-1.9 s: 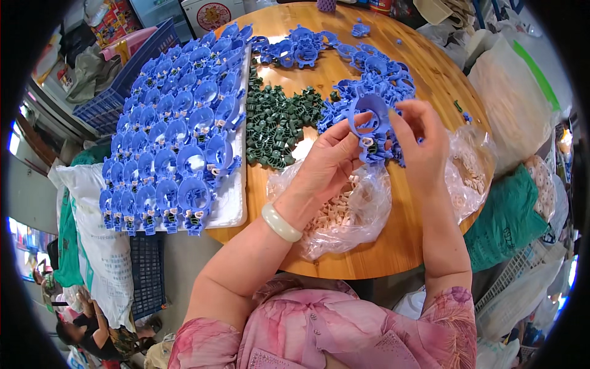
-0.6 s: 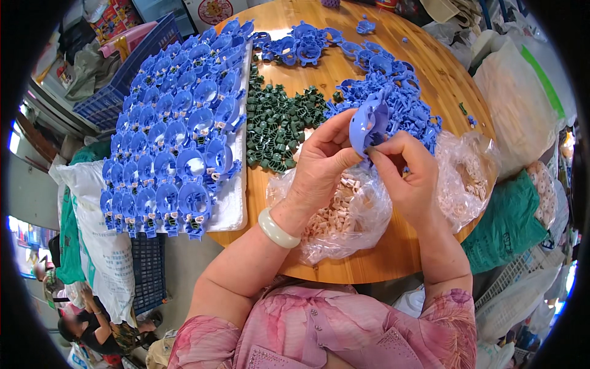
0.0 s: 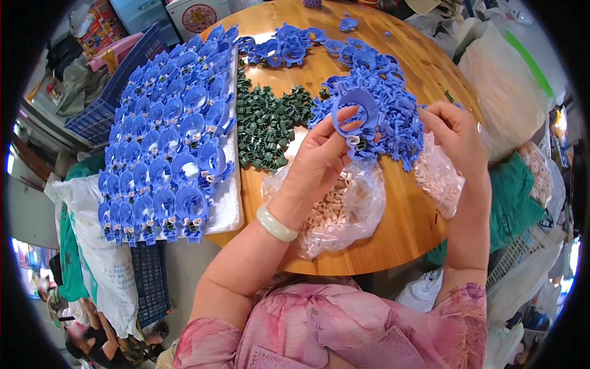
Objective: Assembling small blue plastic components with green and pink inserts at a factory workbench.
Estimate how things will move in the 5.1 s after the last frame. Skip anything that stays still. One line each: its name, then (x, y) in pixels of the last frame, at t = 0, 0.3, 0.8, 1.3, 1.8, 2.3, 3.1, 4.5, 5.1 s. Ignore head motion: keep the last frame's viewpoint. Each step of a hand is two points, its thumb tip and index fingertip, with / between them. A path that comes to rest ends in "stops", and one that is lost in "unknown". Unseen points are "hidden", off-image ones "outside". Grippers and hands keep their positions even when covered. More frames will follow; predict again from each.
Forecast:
blue plastic ring housing with green insert: (356, 120) (355, 123) (358, 126) (362, 126) (365, 128) (374, 136) (376, 139) (381, 124) (373, 140)
small pale pink insert: hidden hidden hidden (422, 144) (394, 142) (383, 142) hidden hidden hidden
left hand: (345, 127)/(355, 108) (340, 130)/(357, 115) (344, 134)/(361, 119) (350, 132)/(364, 118) (356, 140)/(363, 117) (368, 157)/(364, 116) (371, 163)/(366, 118) (371, 173)/(387, 146) (349, 141)/(354, 120)
right hand: (425, 120)/(425, 126) (466, 161)/(465, 160) (460, 158)/(457, 155) (431, 149)/(423, 138) (406, 147)/(400, 139) (387, 148)/(394, 148) (390, 153)/(392, 152) (400, 120)/(396, 123) (388, 128)/(390, 135)

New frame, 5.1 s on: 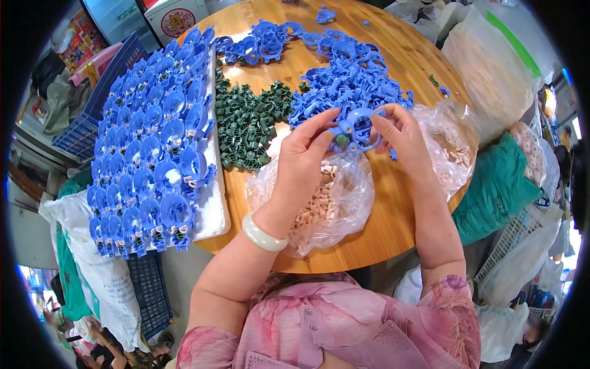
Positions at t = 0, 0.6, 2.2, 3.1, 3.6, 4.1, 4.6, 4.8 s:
blue plastic ring housing with green insert: (357, 131) (353, 134) (351, 131) (357, 147) (359, 149) (357, 150) (352, 135) (353, 135)
small blue plastic clip: (394, 154) (394, 154) (391, 179) (351, 136) (348, 137) (348, 137) hidden hidden
left hand: (332, 133)/(336, 111) (330, 133)/(335, 115) (328, 130)/(331, 112) (340, 137)/(343, 122) (342, 139)/(345, 127) (341, 142)/(345, 126) (331, 132)/(333, 117) (331, 131)/(330, 115)
right hand: (371, 118)/(375, 125) (370, 118)/(370, 128) (392, 185)/(392, 177) (378, 143)/(361, 128) (378, 144)/(361, 131) (371, 145)/(359, 131) (397, 115)/(393, 106) (402, 146)/(403, 136)

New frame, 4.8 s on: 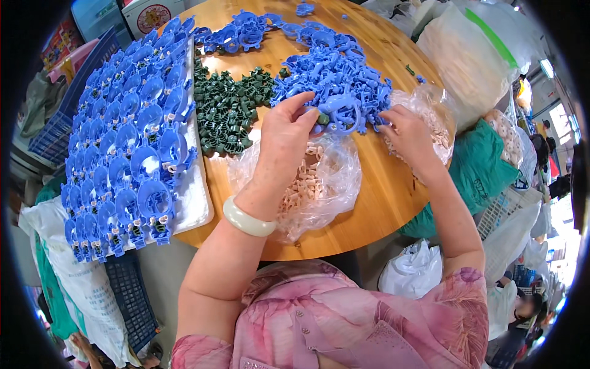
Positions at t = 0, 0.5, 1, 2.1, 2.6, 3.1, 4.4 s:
small blue plastic clip: hidden (374, 143) (374, 143) (374, 149) (349, 130) (344, 132) (342, 133)
right hand: (383, 128)/(384, 118) (382, 142)/(378, 133) (399, 152)/(392, 145) (384, 160)/(379, 148) (352, 140)/(353, 124) (352, 141)/(349, 130) (347, 142)/(347, 130)

